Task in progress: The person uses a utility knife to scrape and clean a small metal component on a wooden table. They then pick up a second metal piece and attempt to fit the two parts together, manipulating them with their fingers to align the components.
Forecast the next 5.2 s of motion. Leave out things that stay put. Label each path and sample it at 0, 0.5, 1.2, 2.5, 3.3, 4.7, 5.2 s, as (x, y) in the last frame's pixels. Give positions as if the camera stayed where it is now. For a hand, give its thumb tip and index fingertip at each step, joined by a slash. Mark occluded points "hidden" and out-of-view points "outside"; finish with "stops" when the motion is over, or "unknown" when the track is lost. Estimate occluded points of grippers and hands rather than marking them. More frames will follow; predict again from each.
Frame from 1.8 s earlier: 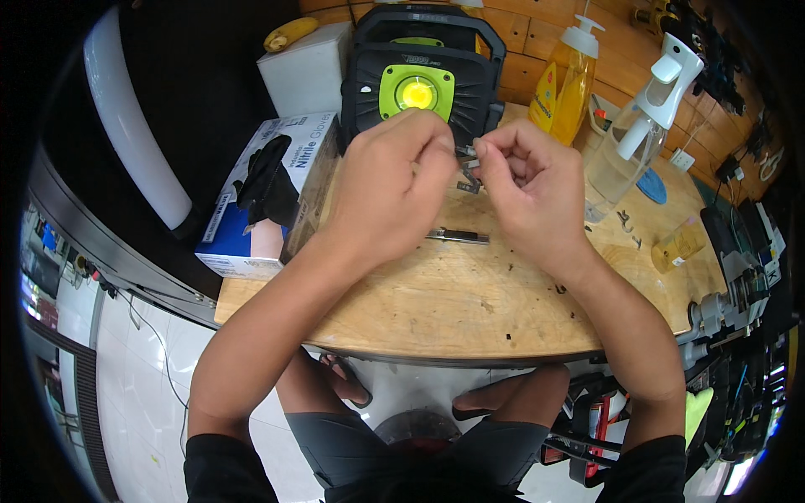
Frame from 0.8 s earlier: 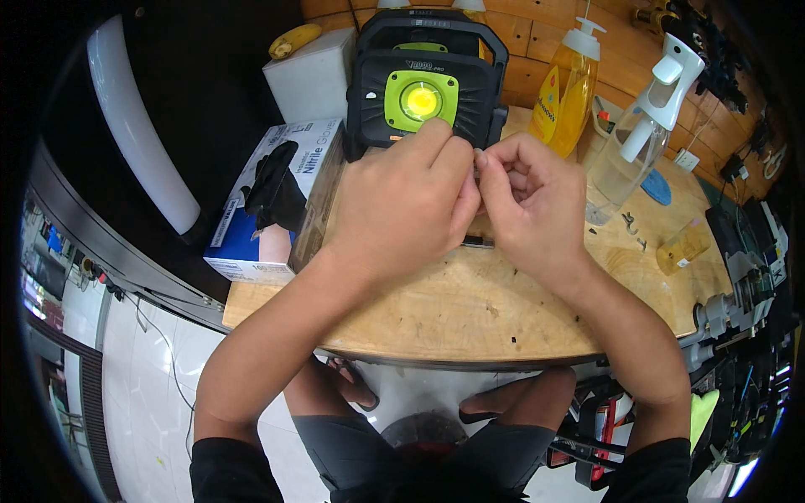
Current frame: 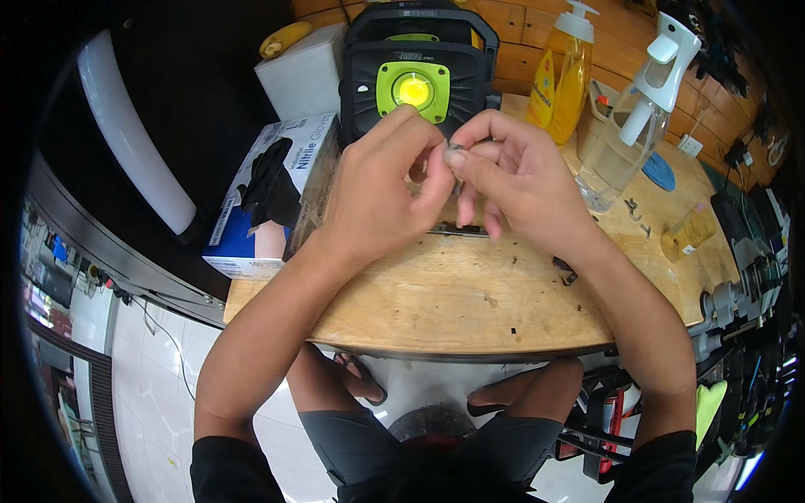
small gray metallic piece with peeling film: (453, 150) (461, 150) (479, 127) (468, 131) (471, 148) (466, 141) (458, 144)
left hand: (443, 158)/(433, 157) (441, 161)/(434, 165) (451, 145)/(429, 189) (459, 131)/(456, 143) (440, 149)/(439, 157) (453, 145)/(458, 146) (447, 147)/(453, 152)
right hand: (450, 157)/(452, 161) (460, 162)/(468, 163) (478, 140)/(487, 144) (465, 146)/(465, 147) (468, 166)/(476, 161) (470, 155)/(484, 153) (462, 167)/(479, 159)

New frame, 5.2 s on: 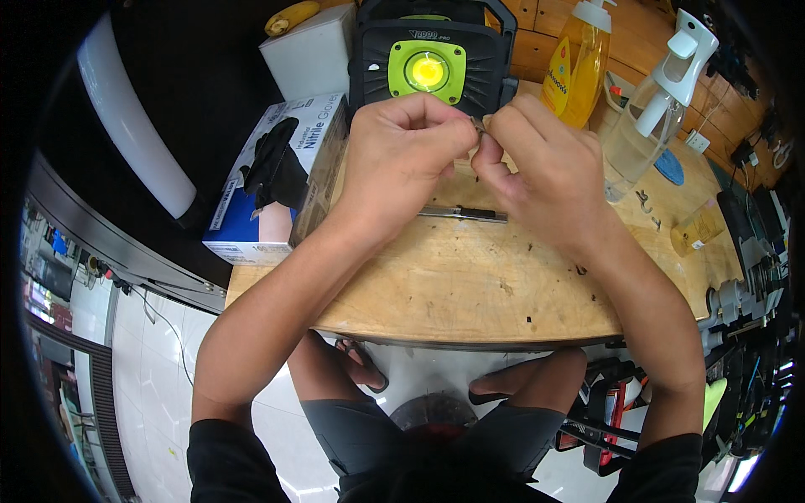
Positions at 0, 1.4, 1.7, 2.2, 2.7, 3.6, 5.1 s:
small gray metallic piece with peeling film: (478, 126) (503, 113) (498, 119) (480, 121) (473, 119) (474, 124) (467, 132)
left hand: (466, 128)/(471, 134) (478, 130)/(480, 122) (464, 139)/(444, 160) (474, 133)/(472, 126) (458, 115)/(454, 118) (457, 133)/(454, 132) (460, 112)/(456, 139)
right hand: (481, 149)/(499, 142) (504, 120)/(513, 128) (503, 126)/(509, 131) (486, 129)/(479, 133) (489, 127)/(474, 127) (489, 132)/(477, 133) (483, 126)/(479, 138)

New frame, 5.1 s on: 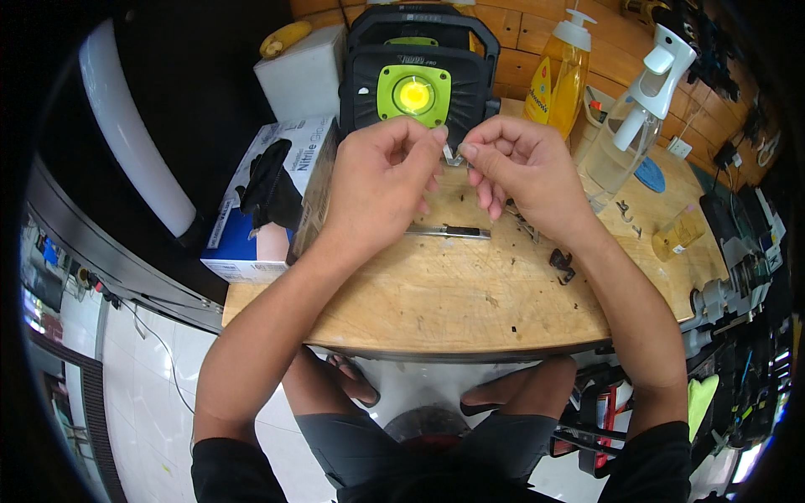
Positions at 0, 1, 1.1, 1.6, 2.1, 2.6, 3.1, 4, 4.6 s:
small gray metallic piece with peeling film: (452, 153) (452, 144) (453, 145) (450, 155) (453, 172) (462, 159) (456, 168) (460, 150) (455, 142)
left hand: (445, 134)/(441, 160) (448, 129)/(451, 145) (447, 128)/(453, 145) (449, 130)/(449, 155) (458, 146)/(459, 168) (455, 141)/(473, 156) (454, 140)/(469, 155) (451, 147)/(466, 141) (446, 142)/(461, 129)
right hand: (467, 147)/(464, 159) (479, 142)/(458, 154) (477, 146)/(458, 154) (468, 167)/(467, 152) (463, 191)/(474, 180) (472, 171)/(479, 163) (468, 176)/(469, 166) (479, 163)/(474, 148) (479, 159)/(477, 144)

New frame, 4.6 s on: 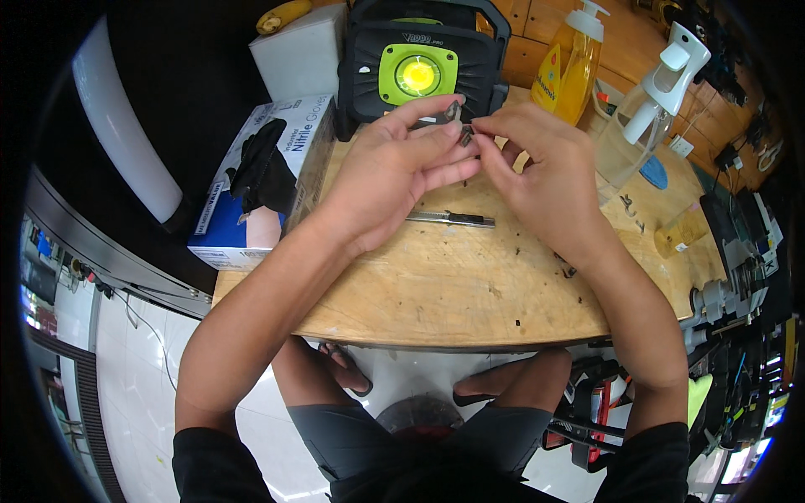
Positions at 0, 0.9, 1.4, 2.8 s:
small gray metallic piece with peeling film: (460, 126) (461, 132) (459, 129) (459, 145)
left hand: (450, 125)/(466, 113) (455, 132)/(471, 118) (449, 123)/(471, 121) (452, 133)/(448, 160)
right hand: (485, 144)/(483, 128) (481, 144)/(483, 136) (485, 137)/(486, 132) (473, 155)/(471, 166)

